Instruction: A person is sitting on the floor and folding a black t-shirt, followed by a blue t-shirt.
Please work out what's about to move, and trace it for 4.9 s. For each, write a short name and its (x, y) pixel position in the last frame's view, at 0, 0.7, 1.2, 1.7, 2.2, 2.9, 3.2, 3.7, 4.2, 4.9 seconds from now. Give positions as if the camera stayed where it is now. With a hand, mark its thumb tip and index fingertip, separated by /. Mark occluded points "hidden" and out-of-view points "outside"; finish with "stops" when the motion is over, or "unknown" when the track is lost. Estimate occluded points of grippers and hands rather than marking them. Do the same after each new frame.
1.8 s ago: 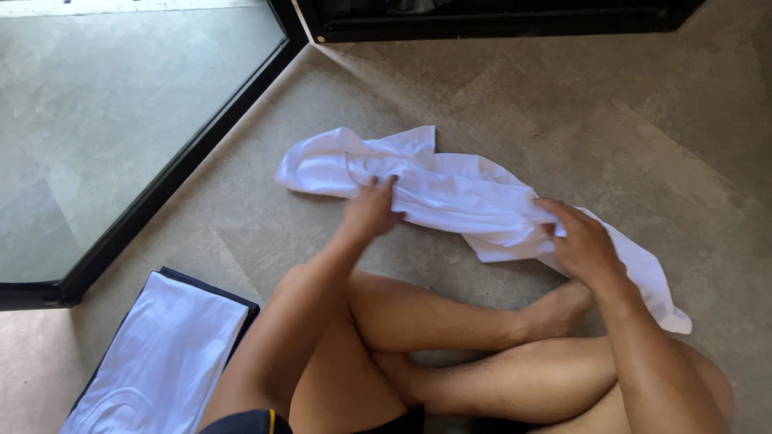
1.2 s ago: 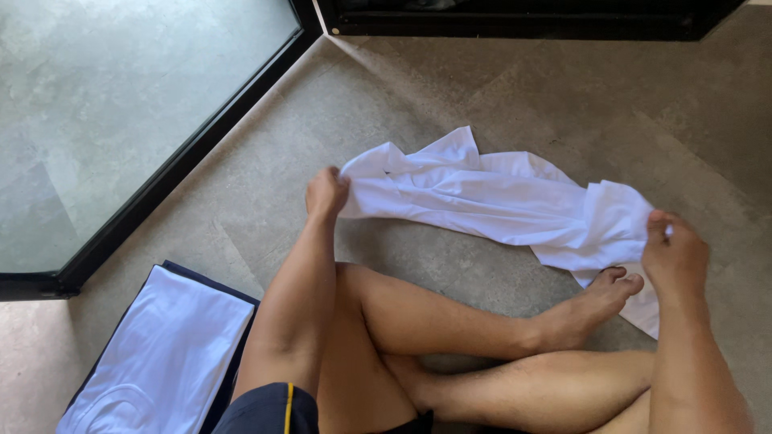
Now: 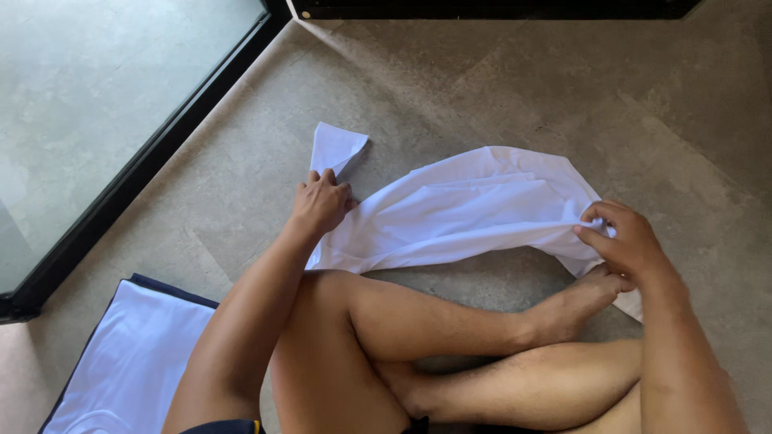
white long-sleeved shirt: (458, 215) (466, 214) (462, 211) (447, 214) (468, 221) (477, 223) (444, 188) (429, 167) (432, 171) (440, 193)
left hand: (356, 201)/(345, 197) (337, 200)/(333, 196) (350, 218)/(344, 204) (344, 204)/(335, 196) (316, 264)/(321, 207) (360, 187)/(350, 175) (273, 145)/(269, 148) (311, 241)/(282, 215) (306, 255)/(286, 223) (273, 317)/(264, 318)
right hand: (579, 231)/(585, 229) (598, 209)/(610, 183) (586, 77)/(582, 68) (544, 257)/(534, 221) (647, 267)/(637, 261) (606, 223)/(624, 212) (664, 191)/(664, 179) (559, 225)/(552, 187) (585, 259)/(584, 241) (626, 263)/(607, 268)

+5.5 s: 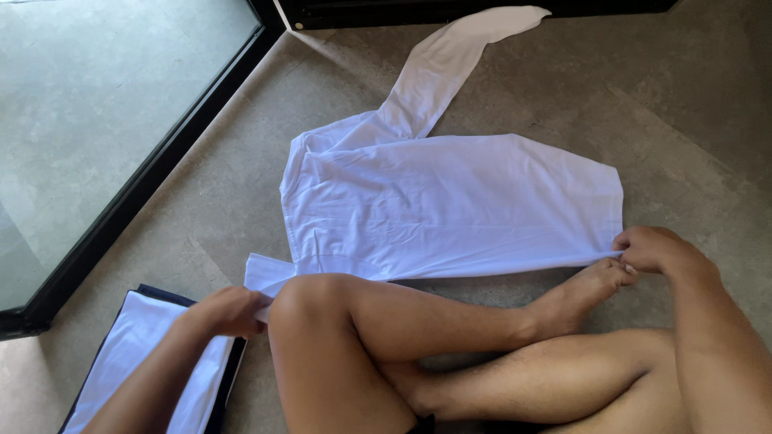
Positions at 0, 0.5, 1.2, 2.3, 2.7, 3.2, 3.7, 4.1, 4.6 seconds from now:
white long-sleeved shirt: (446, 207) (445, 181) (442, 195) (436, 203) stops
left hand: (258, 330)/(266, 321) (280, 168)/(247, 133) (285, 234)/(283, 237) (292, 247)/(278, 228) (290, 251)/(269, 227) (284, 249)/(264, 229) (282, 249)/(273, 234) (283, 249)/(281, 247) (283, 243)/(280, 248)
right hand: (636, 264)/(628, 271) (612, 196)/(650, 175) (613, 237)/(623, 226) (603, 240)/(611, 240) (606, 219)/(631, 201) (598, 212)/(611, 201) (608, 217)/(617, 224) (608, 225)/(622, 224) (608, 247)/(635, 216)

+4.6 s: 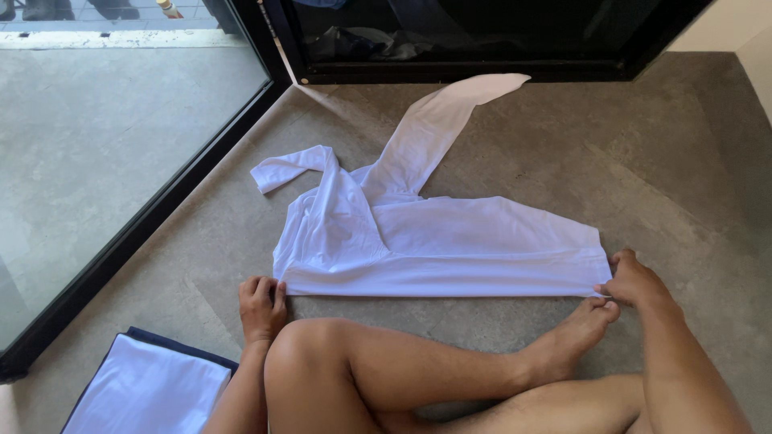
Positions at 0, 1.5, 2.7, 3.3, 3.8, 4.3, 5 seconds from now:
white long-sleeved shirt: (432, 246) (425, 251) (399, 235) (413, 250) (415, 245) (416, 246) (423, 249)
left hand: (280, 285)/(276, 290) (291, 288)/(281, 287) (281, 287)/(271, 281) (274, 283)/(260, 275) (268, 282)/(263, 274) stops
right hand: (594, 292)/(617, 262) (469, 242)/(465, 220) (387, 100)/(403, 72) (557, 289)/(562, 262) (584, 257)/(588, 253) (587, 274)/(596, 271) (596, 287)/(621, 258)

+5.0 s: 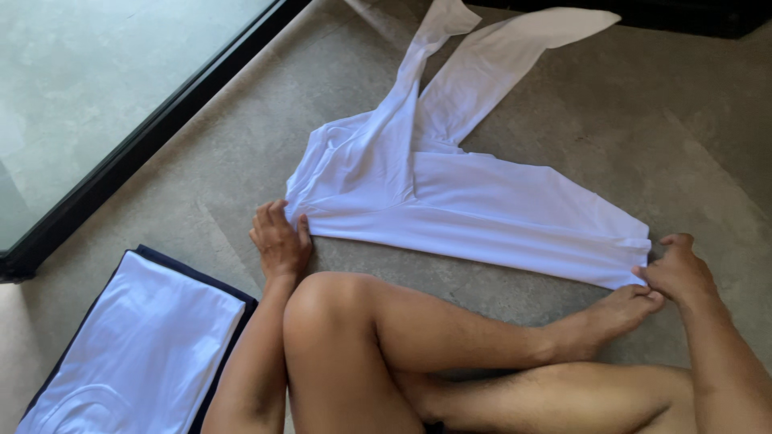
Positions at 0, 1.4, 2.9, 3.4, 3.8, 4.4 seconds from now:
white long-sleeved shirt: (458, 205) (435, 190) (449, 208) stops
left hand: (300, 218)/(285, 204) (317, 220)/(291, 196) (293, 228)/(295, 214) (296, 229)/(294, 212) stops
right hand: (635, 272)/(671, 245) (471, 64)/(486, 56) (597, 262)/(603, 230) (599, 254)/(624, 224) (603, 247)/(608, 237) (603, 242)/(613, 253)

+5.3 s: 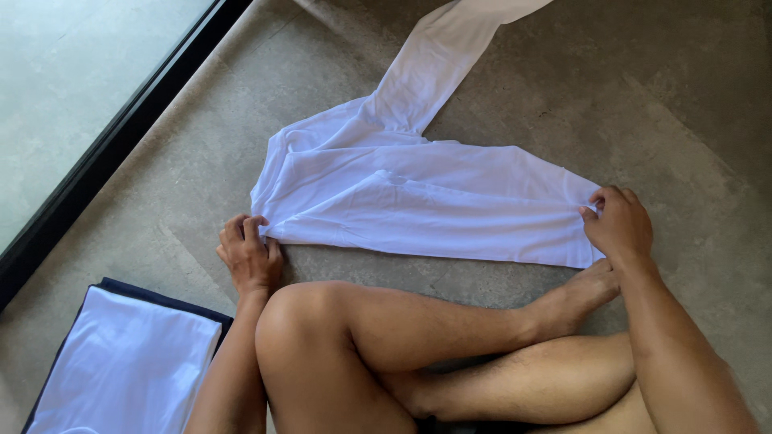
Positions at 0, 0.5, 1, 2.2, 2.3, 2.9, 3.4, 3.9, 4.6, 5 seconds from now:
white long-sleeved shirt: (422, 200) (427, 200) (428, 199) (431, 200) (429, 198) (437, 213) (430, 207) (428, 186) (413, 190) (406, 189)
left hand: (263, 246)/(263, 225) (283, 232)/(260, 222) (275, 229)/(257, 218) (295, 253)/(300, 238) (293, 251)/(295, 238) (316, 281)/(323, 246) (329, 286)/(324, 248) (327, 278)/(319, 244) (324, 280)/(318, 249) (321, 280)/(317, 249)
right hand: (583, 210)/(591, 203) (514, 260)/(517, 252) (560, 235)/(570, 236) (585, 247)/(612, 240) (586, 251)/(609, 241) (607, 229)/(630, 199) (468, 118)/(485, 101) (466, 43)/(478, 24) (362, 87)/(359, 95) (362, 57)/(356, 20)

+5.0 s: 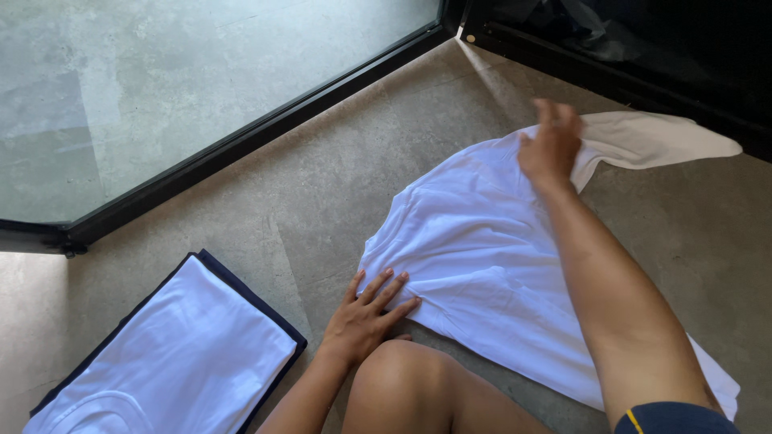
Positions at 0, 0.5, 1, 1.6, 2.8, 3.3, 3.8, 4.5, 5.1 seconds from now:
white long-sleeved shirt: (531, 280) (531, 279) (535, 278) (540, 282) (529, 299) (530, 297) (539, 301) (535, 296) (552, 300)
left hand: (409, 333)/(417, 300) (411, 334)/(419, 298) (411, 332)/(419, 298) (407, 336)/(416, 299) (402, 342)/(392, 277) (407, 341)/(396, 274) (414, 346)/(399, 273) (406, 341)/(401, 274) (404, 339)/(404, 282)
right hand: (524, 135)/(537, 103) (605, 156)/(607, 150) (681, 142)/(666, 158) (561, 171)/(578, 156) (718, 378)/(709, 375) (646, 381)/(653, 337) (714, 340)/(717, 333) (734, 322)/(741, 318) (614, 236)/(617, 214)

